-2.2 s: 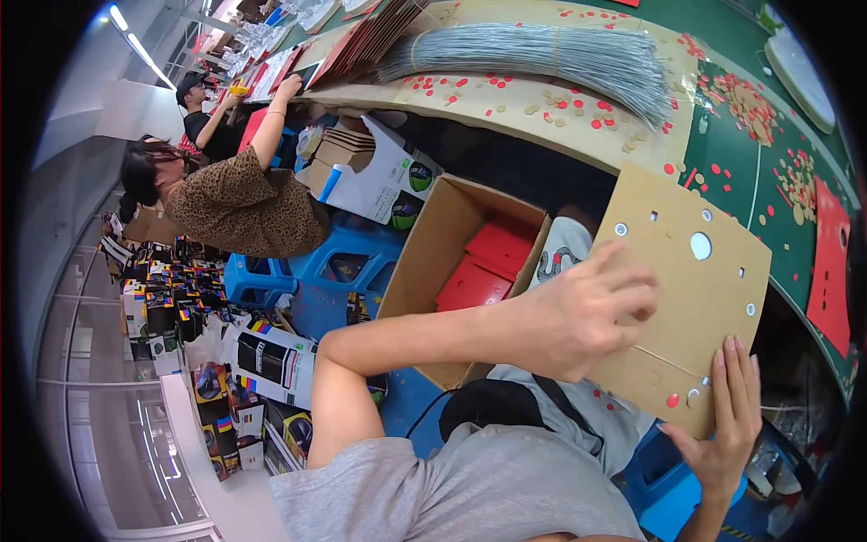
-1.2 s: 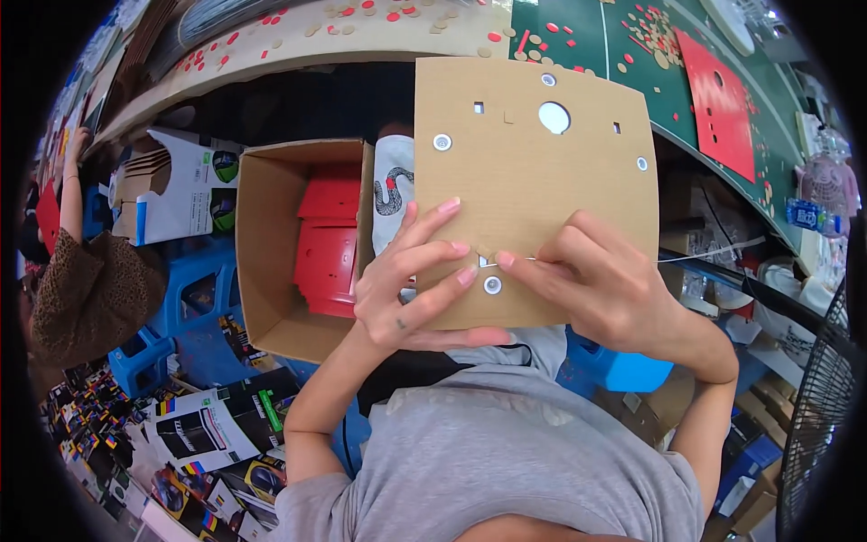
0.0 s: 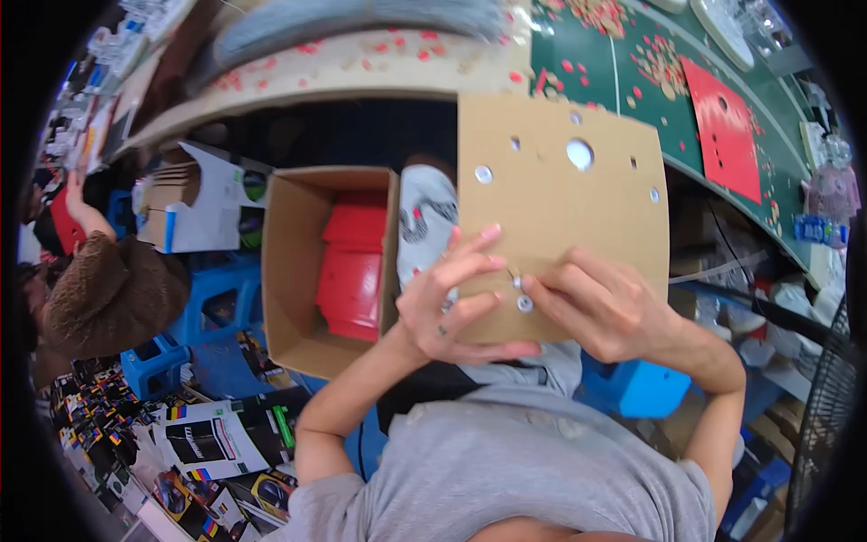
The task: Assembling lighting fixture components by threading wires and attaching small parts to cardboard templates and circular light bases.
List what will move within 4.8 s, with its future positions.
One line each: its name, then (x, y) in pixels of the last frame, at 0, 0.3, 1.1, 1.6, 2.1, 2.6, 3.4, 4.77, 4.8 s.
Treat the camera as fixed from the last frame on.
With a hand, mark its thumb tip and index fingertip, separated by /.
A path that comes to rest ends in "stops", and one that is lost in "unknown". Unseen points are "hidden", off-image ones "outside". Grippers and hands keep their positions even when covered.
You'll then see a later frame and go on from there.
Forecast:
brown cardboard template with holes: (562, 217) (567, 229) (567, 221) (572, 240) (557, 231) (563, 237) (549, 255) stops
thin silver wire tie: (669, 282) (666, 291) (658, 288) (665, 315) (662, 304) (651, 272) (695, 271) (647, 313) (647, 312)
left hand: (532, 352)/(503, 295) (534, 347)/(490, 286) (491, 284)/(491, 274) (482, 290)/(470, 300) (503, 241)/(494, 221) (504, 250)/(511, 178) (567, 278)/(599, 230) (573, 273)/(601, 210) (573, 274)/(601, 211)
right hand: (571, 317)/(535, 282) (567, 315)/(544, 288) (544, 295)/(531, 281) (537, 336)/(526, 299) (548, 330)/(535, 300) (732, 239)/(721, 207) (709, 128)/(705, 98) (638, 232)/(628, 205) (639, 232)/(629, 206)

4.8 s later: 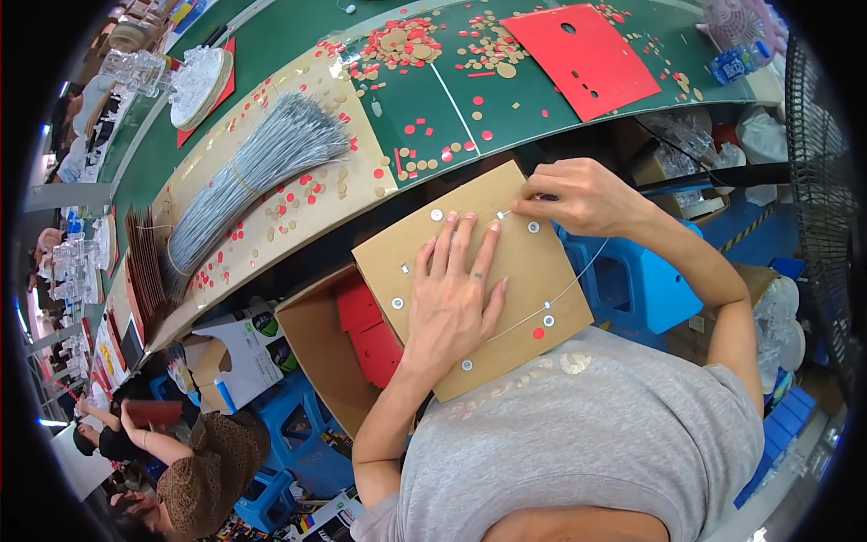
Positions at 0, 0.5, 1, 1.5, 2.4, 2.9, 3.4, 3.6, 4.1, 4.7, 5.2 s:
thin silver wire tie: (580, 275) (582, 272) (581, 271) (565, 201) (569, 226) (568, 224) (581, 282) (575, 284) (561, 296) (526, 311) (535, 306)
left hand: (500, 283)/(492, 225) (500, 278)/(484, 212) (490, 226)/(486, 215) (431, 251)/(432, 241) (409, 272)/(357, 217) (416, 274)/(369, 217) (416, 274)/(367, 216) (416, 275)/(366, 215) (393, 268)/(395, 244) (380, 284)/(381, 290) (385, 267)/(402, 277)
right hand: (539, 214)/(516, 201) (542, 212)/(527, 200) (530, 229)/(518, 212) (530, 246)/(513, 235) (466, 265)/(430, 252) (476, 265)/(444, 252) (472, 265)/(443, 252) (465, 263)/(452, 250) (520, 243)/(512, 211) (534, 280)/(536, 244) (533, 280)/(533, 230)

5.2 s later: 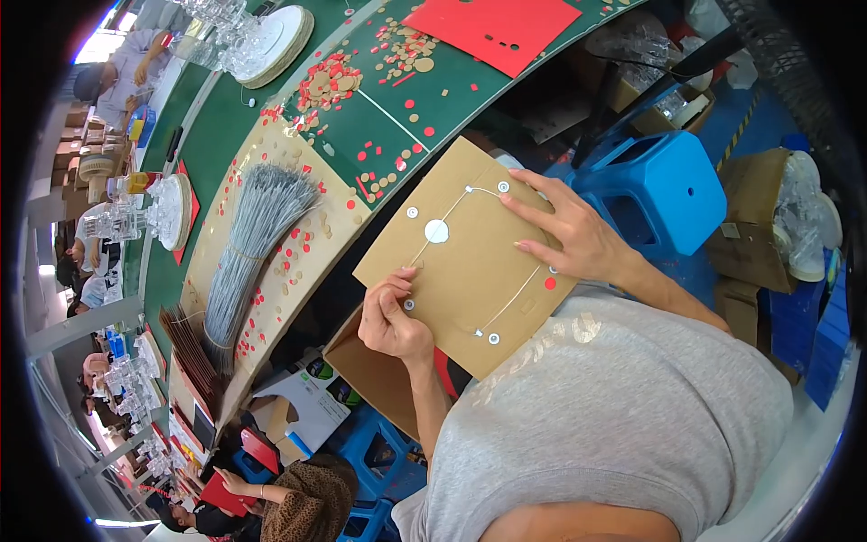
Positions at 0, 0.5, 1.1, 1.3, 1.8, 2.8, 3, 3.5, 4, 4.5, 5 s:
brown cardboard template with holes: (471, 257) (475, 264) (483, 286) (492, 292) (479, 283) (478, 280) (480, 278) (481, 276) (482, 275) (477, 266) (477, 266)
thin silver wire tie: (534, 271) (543, 243) (526, 323) (532, 340) (529, 324) (532, 322) (533, 318) (535, 317) (538, 311) (533, 306) (533, 305)
left hand: (379, 285)/(401, 288) (404, 317)/(401, 305) (411, 279)/(395, 277) (428, 279)/(416, 282) (427, 259)/(416, 252) (430, 270)/(426, 255) (428, 266)/(425, 251) (451, 264)/(439, 253) (446, 269)/(433, 260) (422, 270)/(422, 236) (424, 272)/(421, 232)
right hand: (526, 247)/(502, 200) (444, 276)/(385, 252) (454, 226)/(433, 196) (463, 233)/(445, 230) (450, 233)/(436, 232) (445, 242)/(439, 238) (443, 238)/(442, 231) (438, 228)/(437, 225) (437, 239)/(434, 234) (446, 247)/(433, 233) (451, 232)/(440, 231)

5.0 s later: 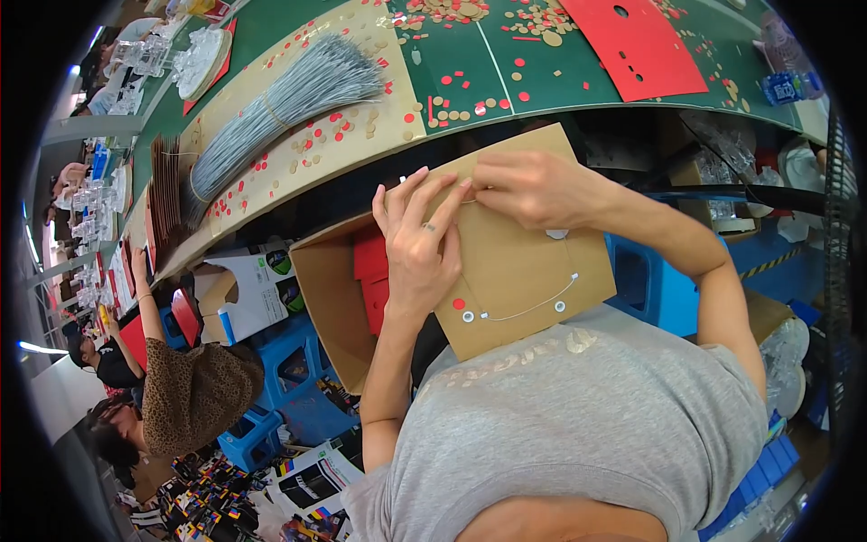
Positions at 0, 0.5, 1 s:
left hand: (447, 222)/(468, 183) (453, 239)/(479, 190) (455, 238)/(477, 200)
right hand: (494, 199)/(486, 192) (485, 192)/(479, 185) (487, 194)/(482, 165)

